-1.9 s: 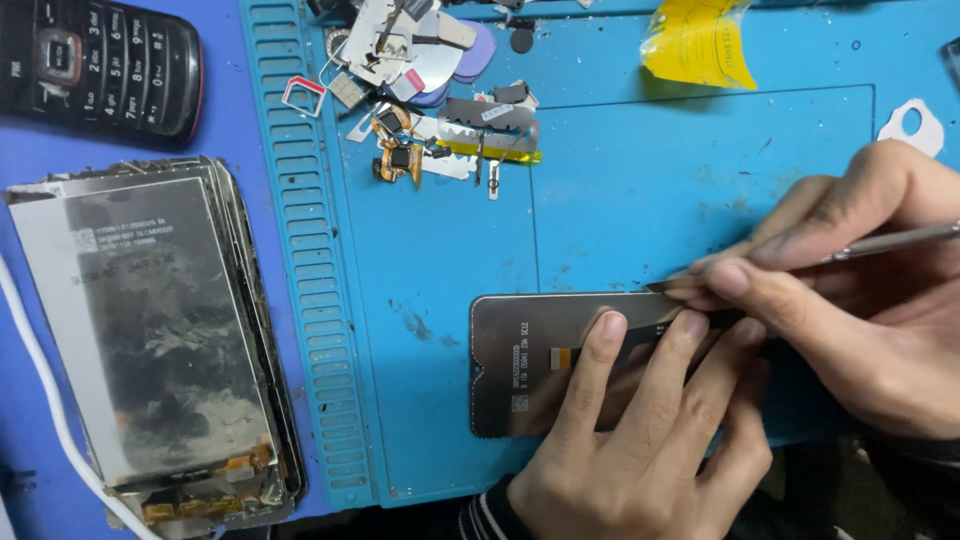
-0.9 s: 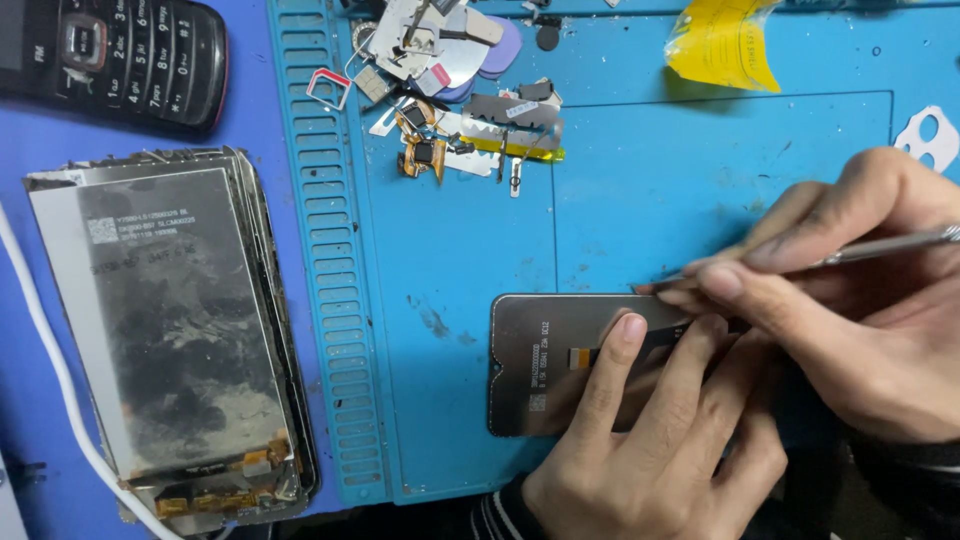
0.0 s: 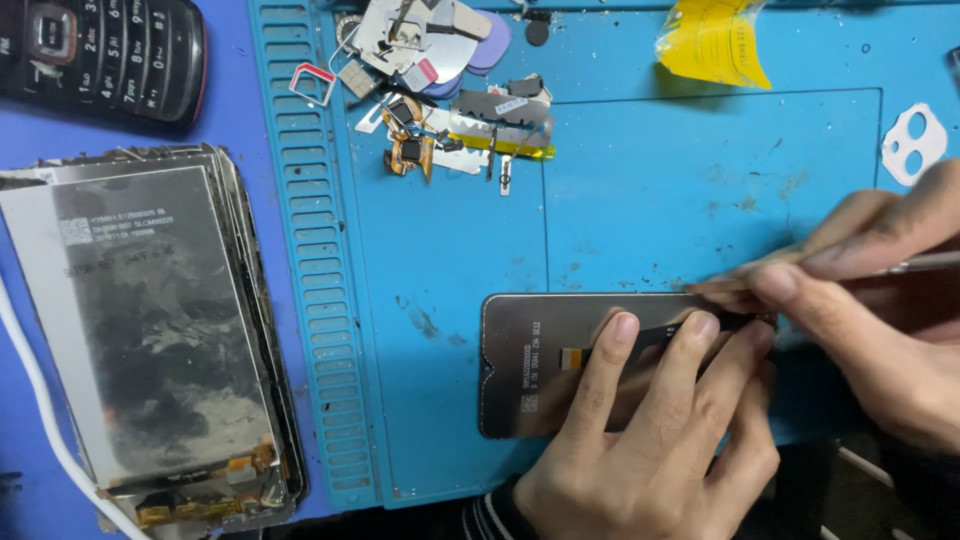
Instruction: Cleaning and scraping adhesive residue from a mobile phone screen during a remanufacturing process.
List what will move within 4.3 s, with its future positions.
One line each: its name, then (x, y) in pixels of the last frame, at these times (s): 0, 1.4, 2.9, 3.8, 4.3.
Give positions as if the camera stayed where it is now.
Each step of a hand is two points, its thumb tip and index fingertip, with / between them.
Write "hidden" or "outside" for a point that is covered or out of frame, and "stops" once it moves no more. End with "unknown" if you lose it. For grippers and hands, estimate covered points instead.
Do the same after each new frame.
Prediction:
metal precision scraper knife: (861, 270) (857, 284) (893, 282) (911, 302) (956, 276)
left hand: (750, 390)/(740, 385) (757, 397)/(742, 396) (750, 389)/(747, 392) (753, 389)/(756, 387) (738, 405)/(774, 391)
right hand: (774, 278)/(824, 239) (754, 297)/(823, 268) (782, 292)/(858, 274) (797, 316)/(861, 296) (903, 267)/(915, 237)

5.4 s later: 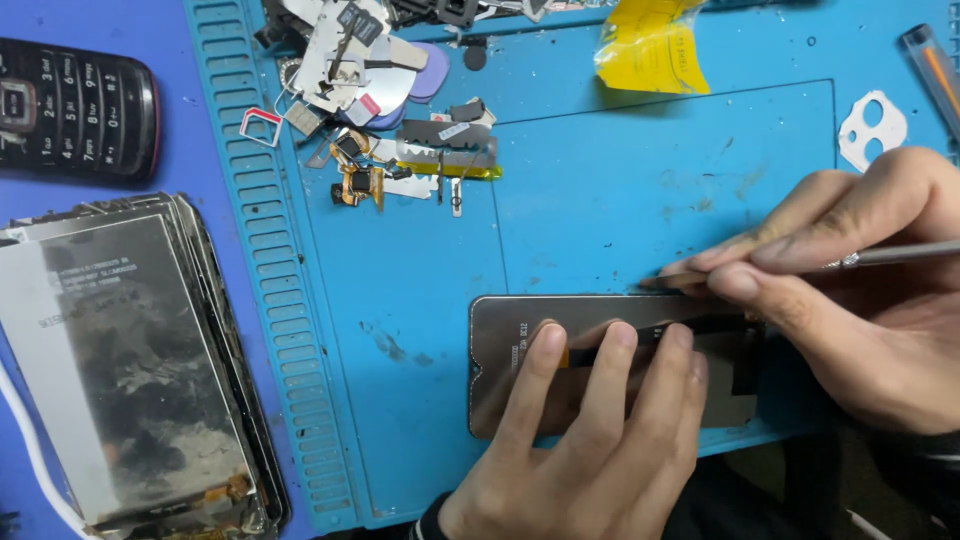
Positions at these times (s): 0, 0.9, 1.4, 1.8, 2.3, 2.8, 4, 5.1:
dark phone screen panel with flex cable: (614, 363) (606, 364) (607, 371) (612, 364) (722, 367) (710, 359) stops
metal precision scraper knife: (823, 264) (782, 267) (726, 264) (841, 237) (882, 253) (831, 257) (783, 264) (785, 269)
left hand: (668, 383)/(693, 359) (673, 393)/(682, 344) (658, 399)/(666, 356) (665, 395)/(683, 372) (705, 405)/(726, 396) (703, 377)/(707, 368) (696, 375)/(687, 374) (701, 377)/(688, 374)
right hand: (735, 278)/(798, 238) (692, 280)/(706, 287) (633, 293)/(689, 280) (813, 227)/(787, 224) (840, 244)/(823, 251) (743, 279)/(798, 244) (695, 283)/(749, 259) (700, 292)/(752, 261)

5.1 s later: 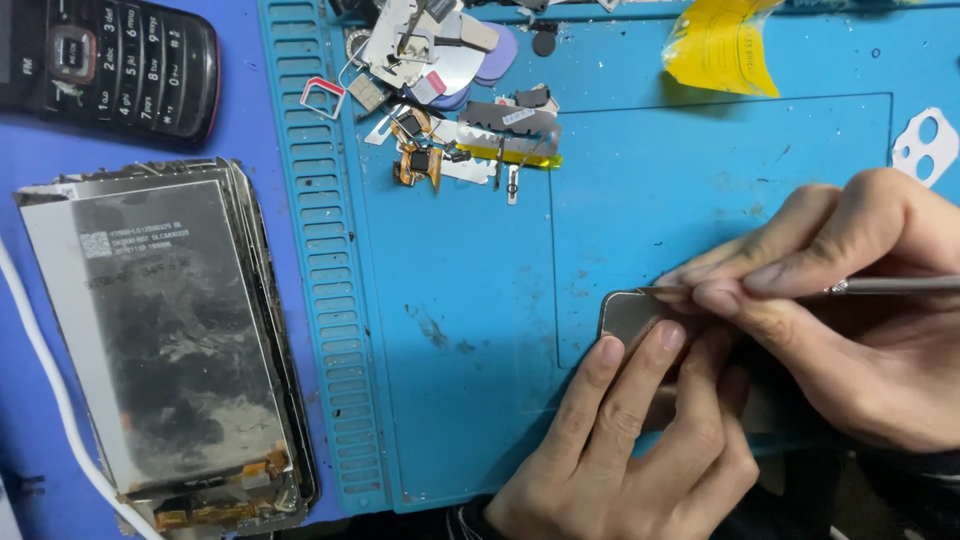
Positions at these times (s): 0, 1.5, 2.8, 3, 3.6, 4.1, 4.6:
metal precision scraper knife: (821, 287) (885, 302) (855, 283) (884, 276) (864, 311) (902, 295) (855, 296)
left hand: (727, 388)/(715, 385) (722, 377)/(719, 383) (725, 381)/(725, 381) (722, 379)/(723, 383) (725, 383)/(728, 384) (715, 387)/(737, 387) (719, 394)/(726, 389)
right hand: (730, 304)/(787, 277) (776, 301)/(767, 316) (751, 295)/(819, 282) (786, 289)/(846, 257) (757, 329)/(811, 309) (803, 306)/(867, 282) (749, 313)/(806, 301)

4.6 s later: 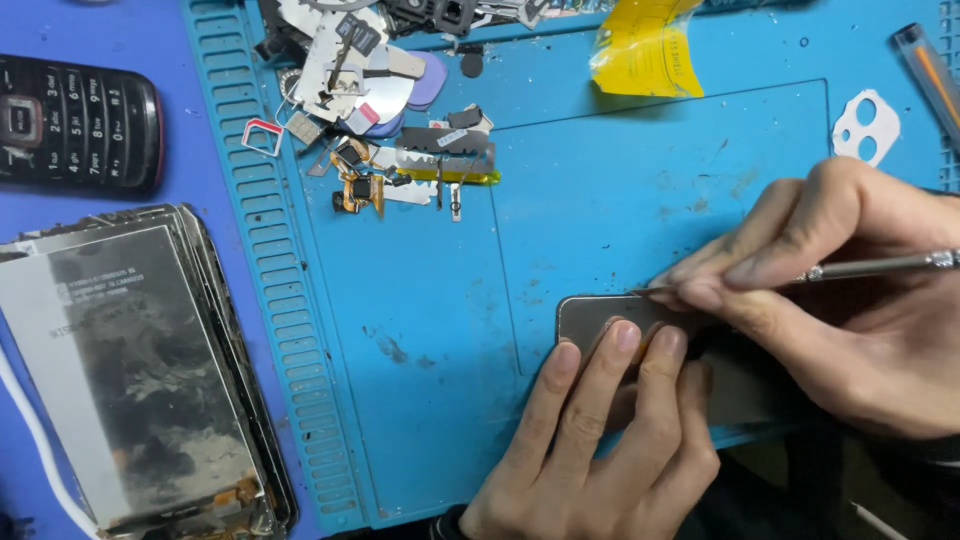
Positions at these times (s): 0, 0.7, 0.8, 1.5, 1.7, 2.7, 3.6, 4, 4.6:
metal precision scraper knife: (806, 274) (865, 276) (867, 271) (824, 283) (848, 281) (894, 273) (893, 252) (897, 280) (872, 295)
left hand: (684, 380)/(688, 374) (673, 383)/(690, 372) (675, 378)/(692, 372) (680, 377)/(686, 377) (681, 374)/(687, 374) (664, 388)/(687, 378) (663, 395)/(683, 389) (664, 378)/(699, 371) (714, 381)/(740, 365)
right hand: (708, 298)/(759, 283) (774, 291)/(831, 261) (775, 292)/(829, 260) (734, 299)/(790, 284) (746, 298)/(803, 277) (820, 275)/(847, 276) (854, 293)/(855, 246) (821, 294)/(882, 247) (815, 310)/(804, 290)

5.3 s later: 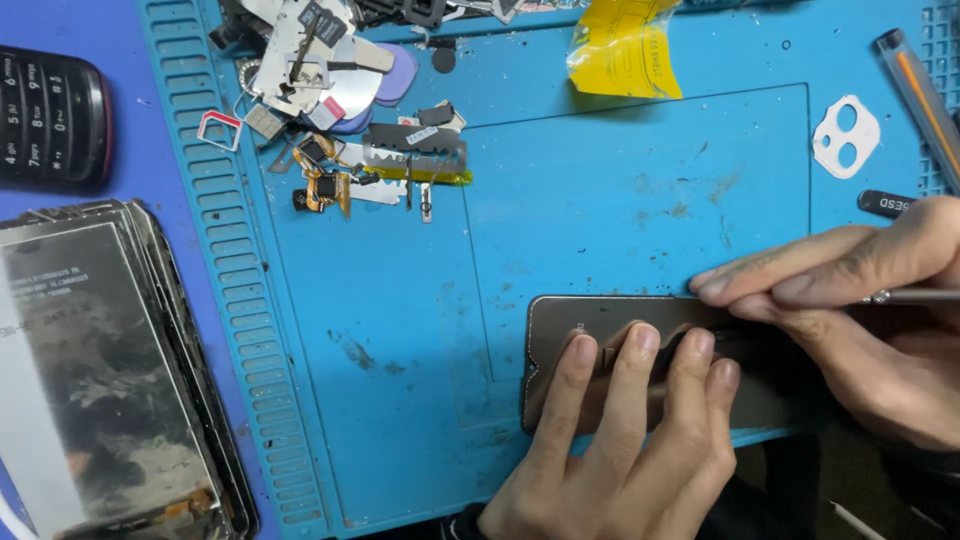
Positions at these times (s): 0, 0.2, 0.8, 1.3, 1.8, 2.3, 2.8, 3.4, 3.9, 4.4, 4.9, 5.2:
metal precision scraper knife: (861, 297) (847, 306) (862, 294) (870, 291) (862, 296) (873, 290) (869, 291) (813, 286) (756, 281) (774, 286) (759, 290) (759, 301)
left hand: (702, 383)/(720, 369) (709, 378)/(722, 366) (706, 372)/(719, 364) (714, 373)/(721, 366) (715, 377)/(719, 368) (709, 383)/(724, 368) (712, 379)/(725, 367) (703, 392)/(708, 374) stops
right hand: (765, 302)/(765, 307) (750, 314)/(812, 280) (761, 288)/(812, 268) (769, 303)/(735, 296) (760, 295)/(762, 319) (766, 296)/(768, 297) (775, 299)/(755, 303) (717, 304)/(766, 274) (668, 303)/(706, 281) (693, 302)/(731, 277) (675, 305)/(715, 281) (671, 313)/(717, 288)

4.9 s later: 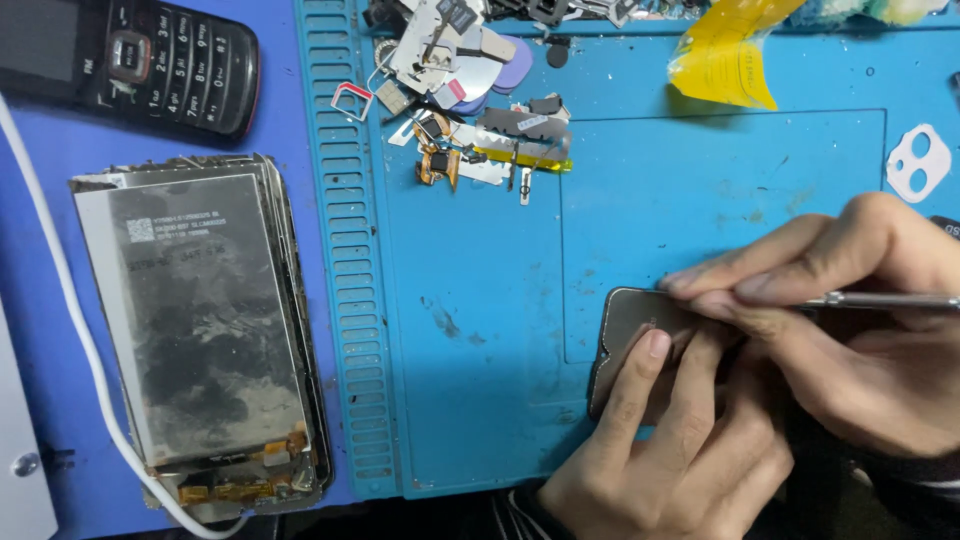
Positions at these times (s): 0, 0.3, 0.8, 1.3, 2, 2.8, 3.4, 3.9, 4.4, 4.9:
metal precision scraper knife: (825, 299) (825, 309) (835, 312) (822, 308) (859, 312) (922, 339) outside outside outside (859, 492)
left hand: (756, 397)/(768, 379) (762, 396)/(775, 374) (758, 395)/(766, 381) (761, 400)/(776, 379) (763, 405)/(764, 387) (758, 392)/(775, 384) (735, 404)/(791, 383) (751, 486)/(783, 488) (756, 494)/(753, 479) (757, 486)/(766, 487)
right hand: (736, 309)/(782, 287) (732, 317)/(784, 294) (748, 317)/(795, 300) (730, 318)/(775, 300) (756, 321)/(813, 300) (801, 346)/(868, 321) (920, 305)/(850, 296) (959, 294)/(912, 277) (887, 400)/(893, 361) (818, 481)/(860, 507)

